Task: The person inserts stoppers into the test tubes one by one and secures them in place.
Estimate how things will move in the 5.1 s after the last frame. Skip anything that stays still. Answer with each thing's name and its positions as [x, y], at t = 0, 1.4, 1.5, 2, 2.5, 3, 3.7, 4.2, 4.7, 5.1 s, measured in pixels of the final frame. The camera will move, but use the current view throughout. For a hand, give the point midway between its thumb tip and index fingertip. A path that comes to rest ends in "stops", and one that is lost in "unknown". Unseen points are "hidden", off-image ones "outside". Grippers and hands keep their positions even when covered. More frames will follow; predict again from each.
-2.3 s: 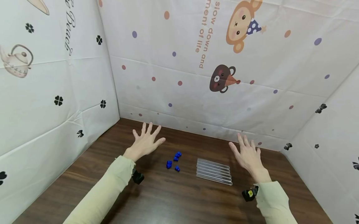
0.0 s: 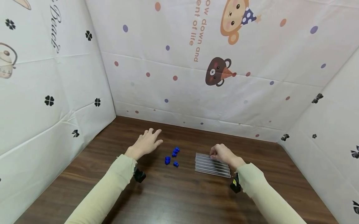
clear test tube: [212, 157] [213, 143] [213, 142] [213, 138] [211, 138] [211, 139] [212, 140] [213, 137] stops
blue stopper: [177, 149] [177, 149] [177, 149] [177, 149] [177, 149] [178, 149] [178, 148] [178, 140] [178, 137] [181, 135]
left hand: [162, 136] [168, 141] [169, 142] [174, 147] [179, 149] [179, 149] [178, 150] [178, 143] [179, 139] [183, 137]
right hand: [212, 158] [213, 144] [214, 143] [212, 140] [210, 139] [210, 140] [211, 141] [212, 138] [211, 135] [210, 134]

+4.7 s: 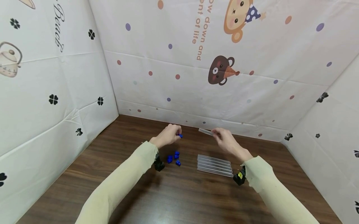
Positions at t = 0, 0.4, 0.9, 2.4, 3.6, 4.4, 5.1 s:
blue stopper: [181, 136] [184, 134] [186, 133] [192, 133] stops
left hand: [181, 138] [185, 136] [188, 135] [193, 134] [194, 135] stops
right hand: [213, 134] [213, 133] [211, 135] [207, 136] stops

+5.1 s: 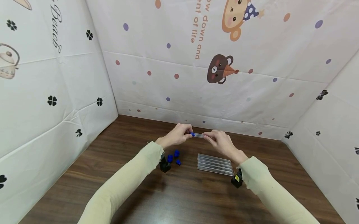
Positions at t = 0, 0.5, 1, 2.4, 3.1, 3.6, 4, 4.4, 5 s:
clear test tube: [210, 137] [210, 136] [210, 135] [210, 138] [211, 137] [210, 136] [221, 133] [230, 135] [249, 138]
blue stopper: [192, 134] [193, 134] [194, 133] [194, 134] [195, 134] [195, 132] [207, 126] [218, 125] [240, 128]
left hand: [194, 136] [194, 136] [196, 134] [195, 138] [196, 137] [196, 134] [189, 138] [185, 141] [183, 144]
right hand: [205, 137] [204, 137] [205, 136] [203, 138] [203, 138] [205, 135] [217, 133] [228, 133] [248, 137]

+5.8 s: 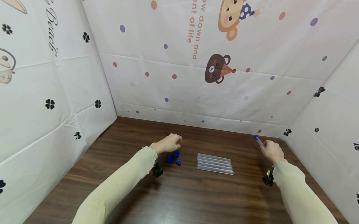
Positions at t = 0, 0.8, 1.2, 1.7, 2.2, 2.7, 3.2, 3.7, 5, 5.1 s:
clear test tube: [264, 147] [267, 157] [268, 158] [269, 159] stops
blue stopper: [256, 137] [259, 146] stops
right hand: [266, 148] [270, 157] [270, 158] [270, 158] [263, 143] [246, 132] [230, 136] [220, 144] [213, 157] [213, 157]

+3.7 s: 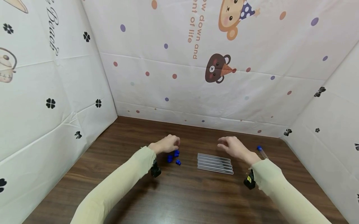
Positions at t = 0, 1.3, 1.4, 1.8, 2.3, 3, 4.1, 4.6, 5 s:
clear test tube: [214, 157] [214, 156] [214, 156] [216, 150] [216, 142] [218, 132] [217, 130] stops
blue stopper: [177, 152] [177, 152] [177, 152] [177, 152] [177, 152] [180, 143] [182, 131] [184, 128] [187, 127]
left hand: [179, 148] [179, 151] [178, 151] [178, 152] [178, 153] [180, 144] [183, 133] [186, 130] [187, 129]
right hand: [220, 144] [213, 157] [213, 157] [215, 151] [214, 144] [218, 134] [217, 131] [215, 131] [214, 131]

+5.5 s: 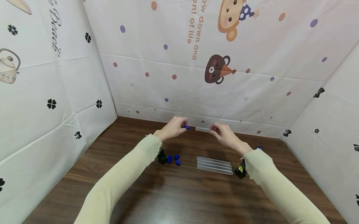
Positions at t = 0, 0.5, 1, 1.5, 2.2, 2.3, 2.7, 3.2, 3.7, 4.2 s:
blue stopper: [187, 128] [189, 128] [191, 128] [191, 129] [192, 130] [192, 130] [193, 131] [194, 132] stops
left hand: [188, 129] [190, 130] [191, 130] [192, 131] [193, 132] [193, 132] [194, 133] [195, 133] stops

